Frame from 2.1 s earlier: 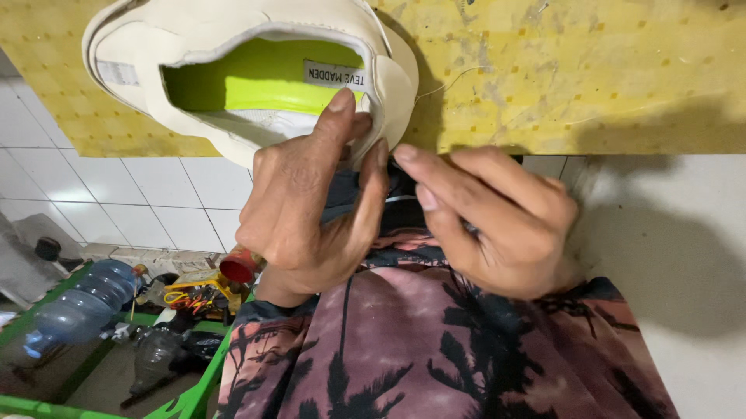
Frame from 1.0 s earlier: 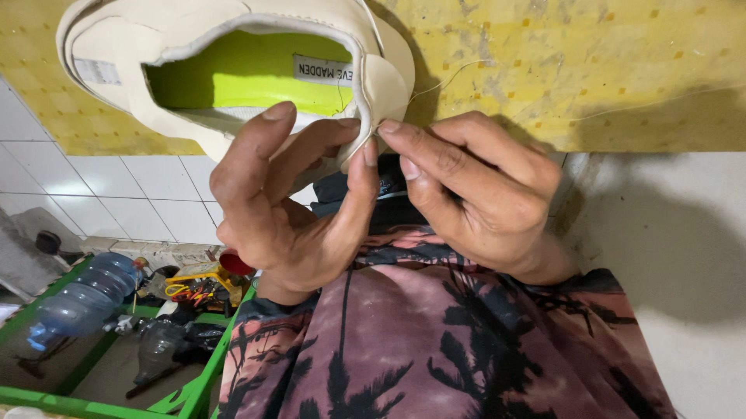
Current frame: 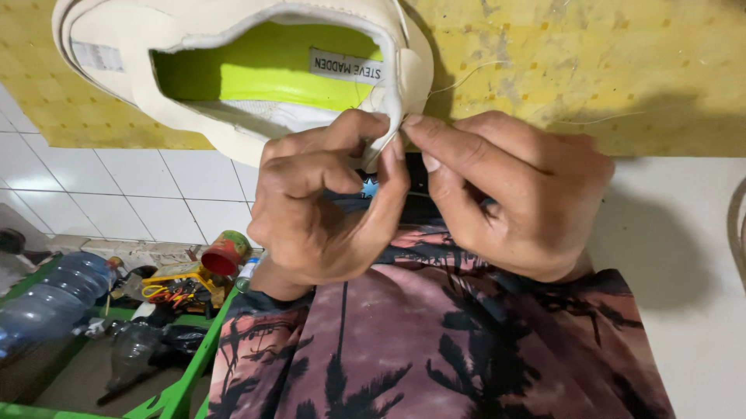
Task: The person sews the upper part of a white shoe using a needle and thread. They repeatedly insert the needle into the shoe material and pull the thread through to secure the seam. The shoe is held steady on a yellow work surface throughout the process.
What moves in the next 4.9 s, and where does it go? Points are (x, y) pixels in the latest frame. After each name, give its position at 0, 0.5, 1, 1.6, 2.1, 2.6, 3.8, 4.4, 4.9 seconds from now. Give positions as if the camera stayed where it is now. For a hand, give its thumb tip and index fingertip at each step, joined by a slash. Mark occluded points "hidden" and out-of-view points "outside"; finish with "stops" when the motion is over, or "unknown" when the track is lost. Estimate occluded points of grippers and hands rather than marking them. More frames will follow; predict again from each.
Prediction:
white shoe with green insole: (245, 64) (232, 78) (234, 86) (244, 88) (215, 91) (223, 82) (210, 78) (191, 84) (219, 82)
sewing awl with dark handle: (415, 142) (435, 155) (457, 169) (455, 161) (499, 166) (482, 154) (473, 146) (515, 159) (541, 182)
thin white thread: (464, 77) (464, 77) (464, 77) (464, 77) hidden hidden (438, 59) (480, 102) (512, 116)
left hand: (400, 144)/(347, 180) (386, 143)/(345, 157) (344, 126)/(340, 158) (339, 144)/(340, 157) (306, 137)/(345, 110) (364, 120)/(344, 114) (372, 146)/(385, 146) (373, 152)/(373, 127) (405, 158)/(377, 162)
right hand: (433, 137)/(420, 122) (448, 142)/(389, 120) (439, 118)/(404, 119) (421, 116)/(420, 108) (468, 128)/(462, 126) (450, 111)/(451, 119) (444, 120)/(445, 123) (464, 122)/(473, 144) (500, 170)/(493, 156)

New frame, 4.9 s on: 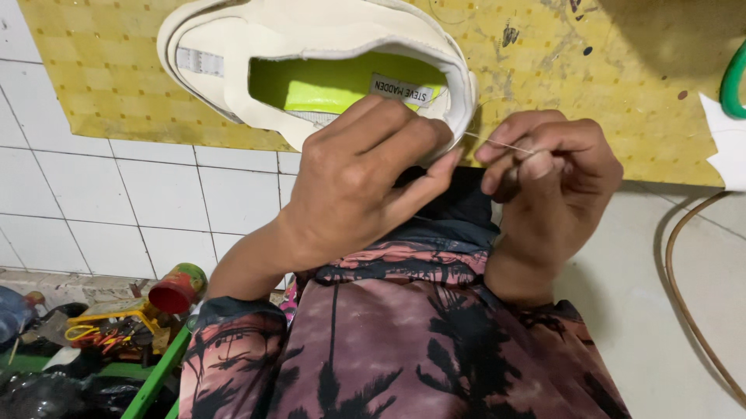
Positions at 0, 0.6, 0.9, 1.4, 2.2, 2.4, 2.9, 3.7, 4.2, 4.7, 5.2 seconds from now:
white shoe with green insole: (317, 70) (341, 71) (367, 52) (392, 57) (382, 60) (380, 63) (379, 62) (377, 72) (373, 66) stops
sewing awl with dark handle: (559, 165) (536, 178) (527, 183) (513, 190) (507, 186) (513, 186) (512, 182) hidden hidden hidden hidden
thin white thread: (501, 144) (471, 123) (538, 118) (406, 123) (433, 150) (434, 152) (429, 149) (469, 169) (378, 108) stops
left hand: (458, 143)/(435, 146) (466, 139)/(446, 127) (430, 148)/(396, 160) (461, 131)/(456, 132) (456, 112)/(448, 124) (455, 108)/(441, 118) (451, 108)/(444, 131) (472, 146)/(467, 145) (450, 137)/(438, 117) (444, 144)/(407, 99) (441, 143)/(398, 92)
right hand: (532, 154)/(518, 151) (464, 176)/(474, 134) (544, 169)/(583, 119) (474, 158)/(483, 128) (462, 154)/(456, 150) (468, 150)/(459, 152) (461, 148)/(451, 149) (512, 165)/(531, 141) (468, 168)/(470, 151) (468, 151)/(461, 134) (468, 150)/(461, 131)

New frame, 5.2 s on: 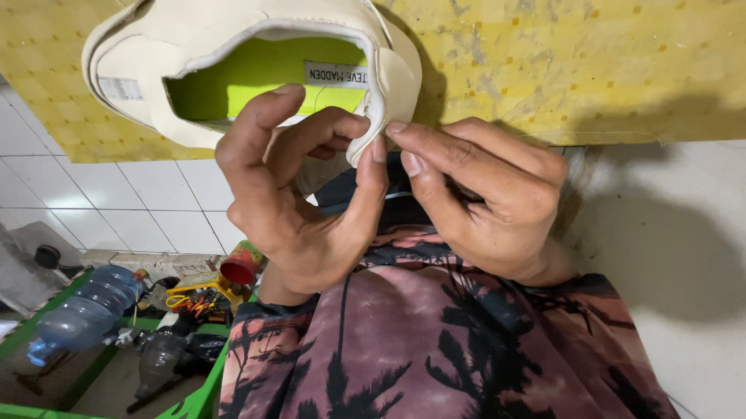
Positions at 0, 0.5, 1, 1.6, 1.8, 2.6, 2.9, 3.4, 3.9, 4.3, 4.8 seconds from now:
white shoe with green insole: (253, 73) (254, 75) (251, 75) (247, 74) (238, 82) (218, 100) (219, 101) (194, 113) (202, 125) (237, 103) (233, 104)
sewing awl with dark handle: hidden hidden hidden hidden hidden hidden hidden (449, 171) (496, 138) (489, 143) (513, 150)
thin white thread: (513, 114) (513, 114) (513, 114) (513, 114) (513, 114) (513, 114) (513, 114) (513, 114) (488, 116) (469, 118) (448, 119)
left hand: (377, 142)/(290, 100) (379, 149)/(303, 136) (380, 146)/(304, 146) (381, 153)/(302, 160) (383, 158)/(311, 177) (332, 136)/(317, 203) (318, 140)/(317, 210) (308, 157)/(335, 137) (341, 178)/(346, 178) (374, 135)/(387, 133) (365, 127)/(377, 124)
right hand: (412, 145)/(400, 124) (411, 146)/(398, 124) (414, 145)/(399, 125) (411, 142)/(400, 126) (407, 152)/(401, 128) (401, 123)/(380, 124) (401, 118)/(382, 123) (402, 131)/(436, 132) (449, 119)/(463, 114) (450, 122)/(457, 123) (464, 111)/(470, 128)

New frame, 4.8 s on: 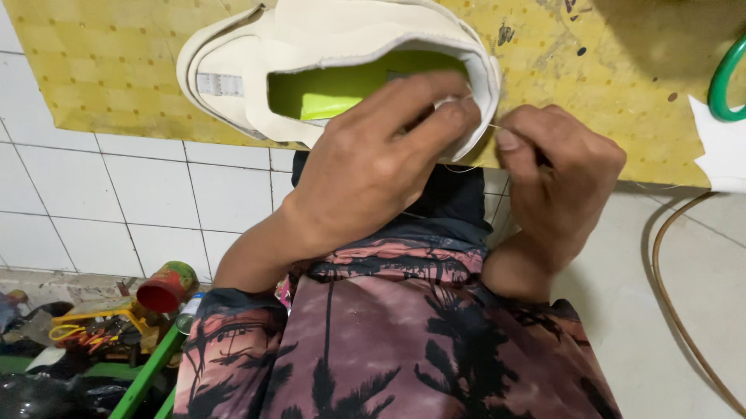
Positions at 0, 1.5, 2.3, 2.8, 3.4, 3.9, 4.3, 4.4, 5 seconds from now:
white shoe with green insole: (338, 74) (432, 61) (426, 61) (426, 58) (422, 59) (430, 58) (409, 67) (410, 65) (381, 82)
sewing awl with dark handle: (539, 157) hidden hidden hidden (510, 189) (568, 167) (615, 150) (612, 143) hidden
thin white thread: (494, 126) (372, 124) (550, 147) (460, 143) (462, 138) (440, 88) (486, 107) stops
left hand: (452, 113)/(465, 111) (420, 125)/(426, 163) (497, 85)/(455, 126) (484, 108)/(475, 120) (485, 109)/(470, 125) (491, 112)/(471, 104) (479, 155)/(458, 132) (502, 152)/(473, 137) (411, 172)/(388, 162)
right hand: (505, 122)/(501, 139) (628, 150)/(637, 138) (490, 161)/(471, 152) (484, 162)/(464, 152) (479, 155)/(462, 150) (508, 163)/(510, 152) (633, 111)/(645, 104) (599, 91)/(616, 83) (477, 207)/(463, 166)

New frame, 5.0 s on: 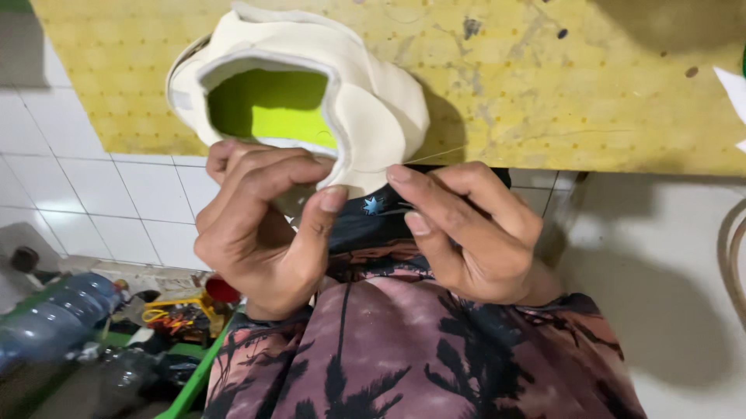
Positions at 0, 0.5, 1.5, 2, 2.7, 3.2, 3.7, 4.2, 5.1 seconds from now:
white shoe with green insole: (301, 99) (242, 118) (291, 83) (300, 79) (297, 81) (297, 80) (288, 84) (279, 89) (269, 88)
left hand: (337, 181)/(324, 172) (296, 205)/(285, 192) (398, 139)/(389, 138) (396, 133)/(384, 135) (394, 134)/(383, 135) (393, 132)/(386, 136) (392, 132)/(385, 136) (389, 138)/(385, 136) (377, 132)/(377, 141)
right hand: (421, 211)/(404, 171) (378, 225)/(366, 195) (430, 154)/(426, 134) (427, 153)/(420, 133) (426, 153)/(420, 134) (433, 147)/(420, 132) (430, 137)/(417, 131) (444, 141)/(393, 123) (409, 123)/(403, 136)

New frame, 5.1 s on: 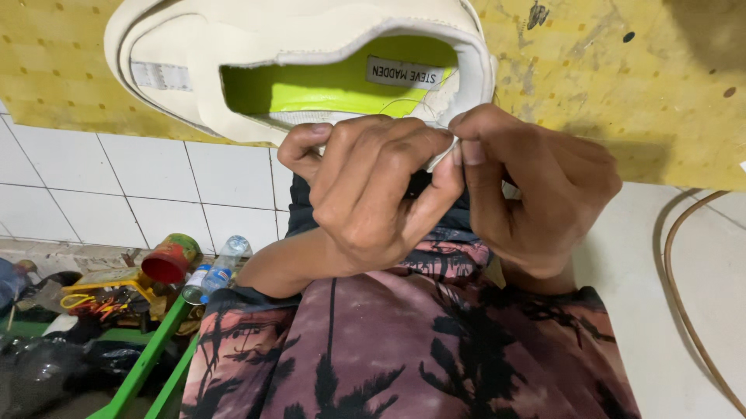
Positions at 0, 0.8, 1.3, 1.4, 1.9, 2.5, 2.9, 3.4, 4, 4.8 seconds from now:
white shoe with green insole: (303, 65) (290, 73) (297, 69) (300, 66) (295, 75) (314, 67) (321, 60) (387, 78) (382, 60) (367, 60)
sewing awl with dark handle: (508, 180) (526, 175) (526, 170) (531, 171) (559, 208) (588, 249) (575, 234) (558, 215) (538, 193) (533, 187)
thin white thread: (402, 101) (445, 86) (479, 115) (488, 122) (519, 148) (499, 181) (483, 115) (501, 120) (472, 128) (463, 125)
left hand: (452, 139)/(439, 146) (440, 135)/(422, 136) (431, 119)/(461, 136) (435, 136)/(463, 134) (441, 130)/(469, 116) (415, 105)/(454, 94) (404, 125)/(414, 111) (422, 125)/(428, 191) (487, 113)/(472, 110) (474, 103)/(437, 113)
right hand: (482, 128)/(461, 139) (500, 133)/(489, 144) (501, 135)/(496, 139) (505, 134)/(500, 138) (562, 136)/(553, 157) (494, 259)/(525, 241) (469, 180)/(481, 129) outside (488, 145)/(483, 134) (482, 136)/(475, 130)

